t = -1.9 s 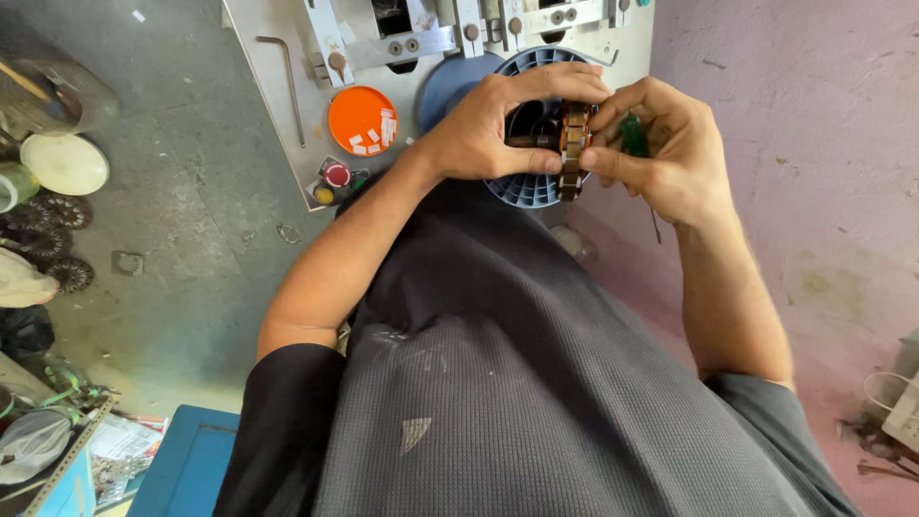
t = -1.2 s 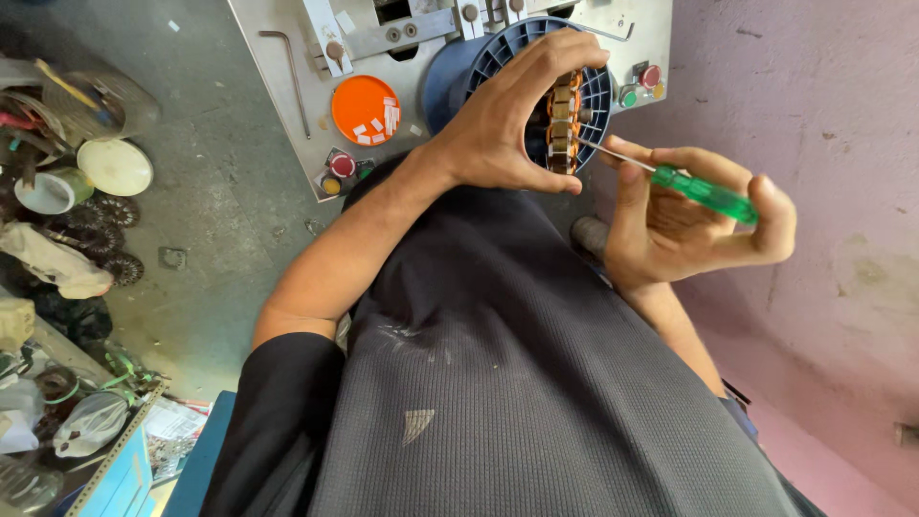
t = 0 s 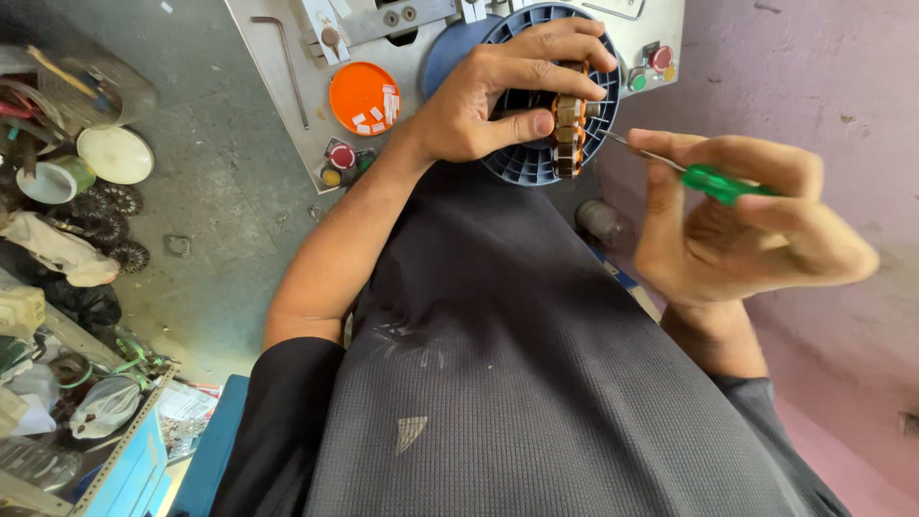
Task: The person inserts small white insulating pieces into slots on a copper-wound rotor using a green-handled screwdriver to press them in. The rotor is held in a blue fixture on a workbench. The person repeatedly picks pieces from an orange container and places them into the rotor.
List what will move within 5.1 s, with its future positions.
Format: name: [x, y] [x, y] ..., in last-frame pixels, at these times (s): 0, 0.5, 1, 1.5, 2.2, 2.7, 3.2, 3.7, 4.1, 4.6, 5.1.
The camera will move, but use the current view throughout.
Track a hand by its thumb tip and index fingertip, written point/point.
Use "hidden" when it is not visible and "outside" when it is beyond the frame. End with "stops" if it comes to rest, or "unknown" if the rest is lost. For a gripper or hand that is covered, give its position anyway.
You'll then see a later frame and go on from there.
copper-wound rotor: [570, 118] [566, 124] [564, 95] [564, 95] [564, 95] [564, 95] [563, 116] [574, 116] [576, 114] [578, 121] [584, 121]
green-handled screwdriver: [701, 177] [665, 81] [774, 106] [731, 141] [626, 205] [629, 209] [659, 193] [629, 184] [614, 177] [635, 136] [664, 121]
small white insulating piece: hidden hidden hidden hidden hidden hidden [603, 148] [590, 128] [583, 124] [580, 124] [589, 128]
left hand: [551, 127]/[596, 97] [561, 139]/[590, 100] [349, 98]/[337, 86] [408, 117]/[406, 117] [534, 176]/[535, 167] [560, 189]/[569, 175] [547, 135]/[566, 66] [561, 140]/[586, 100] [562, 133]/[590, 92] [565, 138]/[598, 95] [572, 135]/[608, 90]
right hand: [656, 133]/[757, 150] [637, 94]/[728, 52] [690, 117]/[816, 87] [684, 125]/[798, 101] [550, 181]/[567, 159] [583, 176]/[595, 171] [606, 153]/[621, 152] [592, 135]/[609, 132] [595, 135]/[599, 133] [596, 122]/[601, 117] [591, 139]/[606, 118]

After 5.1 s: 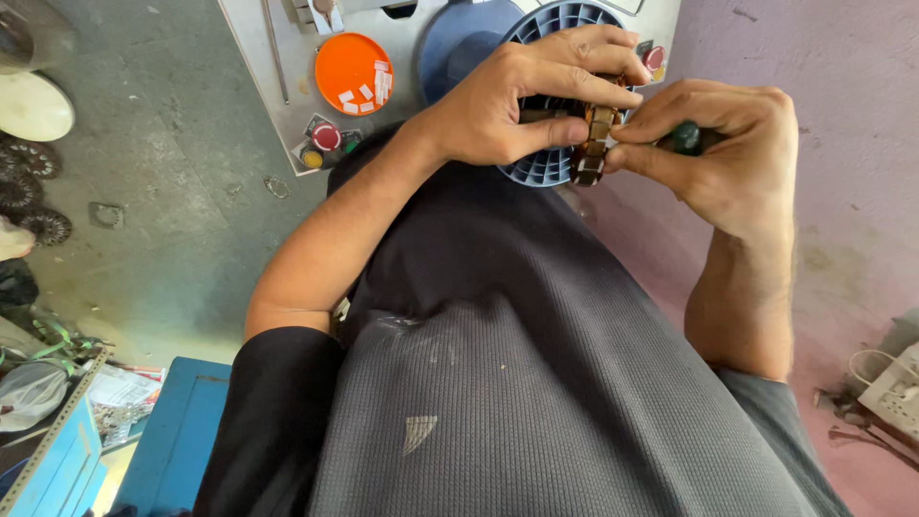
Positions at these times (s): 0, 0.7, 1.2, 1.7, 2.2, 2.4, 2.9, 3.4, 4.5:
copper-wound rotor: [597, 129] [600, 133] [594, 113] [602, 118] [600, 120] [602, 120] [634, 114] [634, 114] [609, 141]
green-handled screwdriver: [685, 138] [679, 124] [751, 132] [659, 237] [656, 239] [676, 184] [762, 141] [772, 132] [673, 180]
left hand: [590, 144]/[633, 103] [584, 167]/[628, 93] [583, 192]/[624, 37] [593, 148]/[626, 100] [582, 147]/[613, 104] [586, 152]/[622, 105] [521, 154]/[506, 18] [402, 195]/[340, 59] [593, 149]/[633, 99]
right hand: [610, 149]/[629, 130] [617, 144]/[637, 126] [743, 127]/[846, 108] [630, 183]/[693, 254] [631, 164]/[677, 228] [650, 157]/[701, 227] [706, 116]/[846, 132] [713, 120]/[843, 104] [652, 157]/[672, 157]

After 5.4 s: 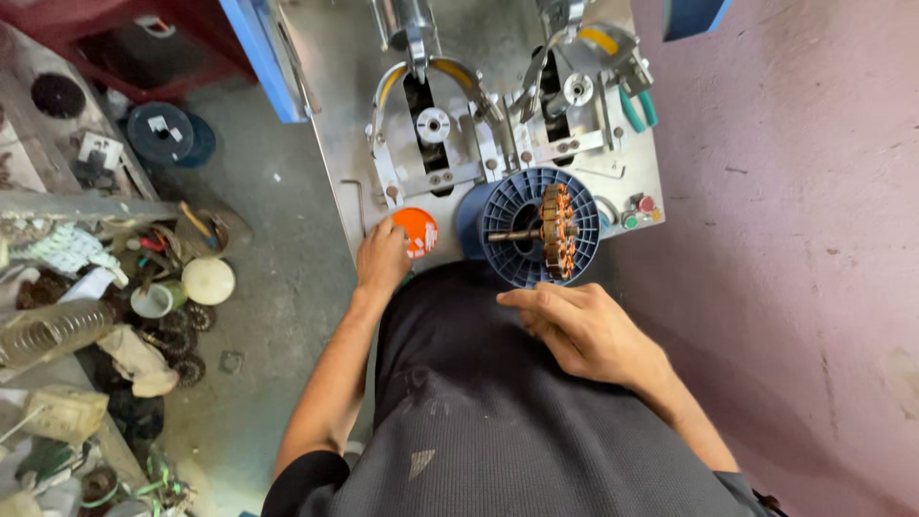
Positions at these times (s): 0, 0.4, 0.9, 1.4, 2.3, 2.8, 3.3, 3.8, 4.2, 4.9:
copper-wound rotor: [557, 231] [557, 231] [557, 231] [557, 231] [557, 243] [553, 244] [555, 252] [559, 247] [560, 261] [561, 263]
green-handled screwdriver: hidden hidden [609, 289] [603, 283] [617, 290] [592, 299] [590, 282] [586, 272] [627, 254] [617, 243]
left hand: [407, 244]/[403, 240] [442, 228]/[443, 226] [549, 265]/[547, 256] [566, 272]/[567, 262] [548, 265]/[575, 230] [549, 269]/[570, 241] [553, 265]/[571, 242] [554, 269]/[575, 241] [551, 280]/[574, 242] [554, 286]/[579, 237]
right hand: [537, 325]/[506, 295] [547, 290]/[534, 270] [565, 267]/[578, 257] [580, 268]/[585, 261] [579, 263]/[588, 259] [569, 263]/[576, 260] [568, 266]/[572, 256] [568, 273]/[574, 259] [580, 269]/[579, 258] [577, 271]/[578, 257]

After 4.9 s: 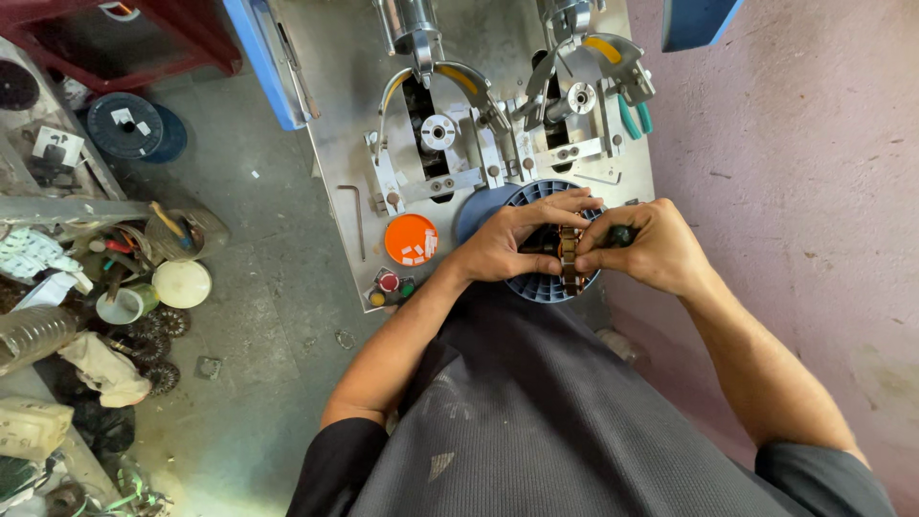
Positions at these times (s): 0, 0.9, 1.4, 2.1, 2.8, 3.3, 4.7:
copper-wound rotor: [570, 256] [563, 235] [566, 234] [573, 238] [577, 239] [578, 238] [569, 235]
green-handled screwdriver: [620, 236] [675, 234] [632, 294] [599, 319] [636, 295] [672, 249] [650, 254]
left hand: [561, 278]/[586, 230] [546, 233]/[577, 200] [561, 247]/[577, 223] [575, 259]/[583, 236] [572, 258]/[585, 232] [573, 243]/[591, 226] [404, 246]/[400, 237]
right hand: [581, 263]/[583, 250] [684, 228]/[721, 210] [611, 274]/[670, 300] [588, 276]/[589, 317] [601, 263]/[644, 284] [637, 246]/[719, 239] [618, 259]/[681, 229]

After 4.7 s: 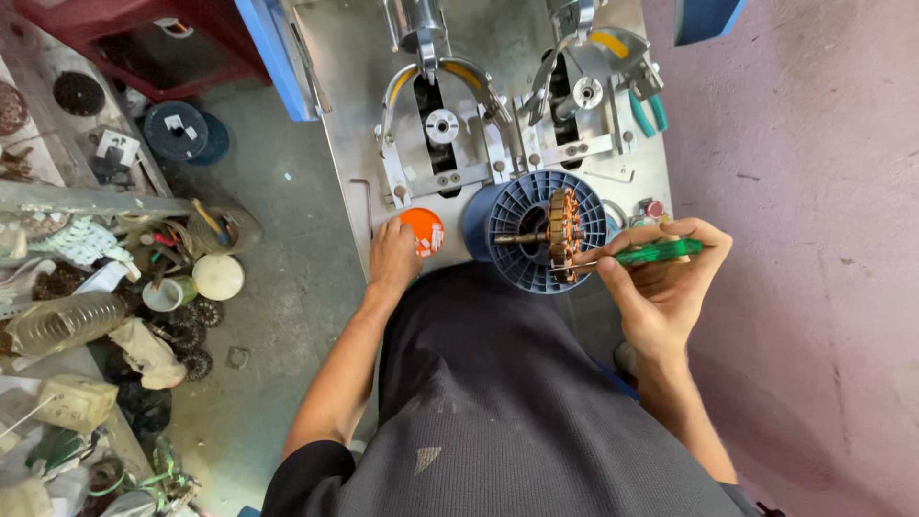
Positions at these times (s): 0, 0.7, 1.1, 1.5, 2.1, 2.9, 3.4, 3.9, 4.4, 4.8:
green-handled screwdriver: [638, 256] [604, 292] [598, 305] [590, 295] [612, 287] [596, 284] [614, 251] [623, 249] [627, 242] [622, 237]
small white insulating piece: hidden [549, 269] [547, 275] [558, 268] [575, 257] [571, 252] [575, 255] hidden hidden hidden
left hand: [412, 246]/[409, 236] [543, 276]/[537, 259] [536, 273]/[537, 264] [537, 279]/[548, 276] [544, 258]/[567, 214] [558, 261]/[580, 239] [561, 264]/[584, 236] [566, 264]/[591, 223] [563, 281]/[593, 224] [559, 278]/[585, 213]
right hand: [607, 260]/[668, 231] [562, 271]/[569, 261] [555, 277]/[562, 266] [560, 276]/[565, 271] [579, 263]/[588, 255] [574, 259]/[577, 253] [583, 261]/[587, 246] stops

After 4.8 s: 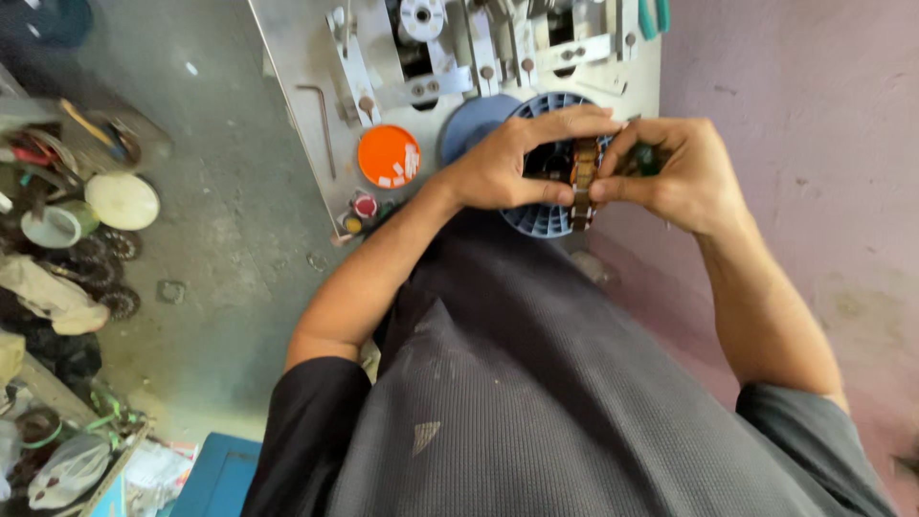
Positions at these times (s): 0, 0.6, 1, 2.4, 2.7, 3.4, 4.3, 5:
copper-wound rotor: [584, 175] [575, 180] [624, 173] [617, 172] [592, 165] [587, 159] [598, 172] [599, 175]
green-handled screwdriver: [645, 158] [732, 141] [765, 184] [714, 195] [708, 223] [667, 213] [655, 242] [701, 176]
left hand: [571, 207]/[610, 130] [583, 247]/[592, 95] [626, 227]/[628, 99] [608, 225]/[624, 108] [591, 216]/[613, 113] [586, 224]/[607, 109] [591, 190]/[611, 163] [589, 182]/[617, 157]
right hand: [597, 189]/[609, 173] [748, 133]/[782, 99] [703, 185]/[848, 162] [667, 186]/[820, 192] [667, 207]/[818, 241] [632, 194]/[750, 228] [627, 208]/[680, 262] [662, 168]/[748, 173]

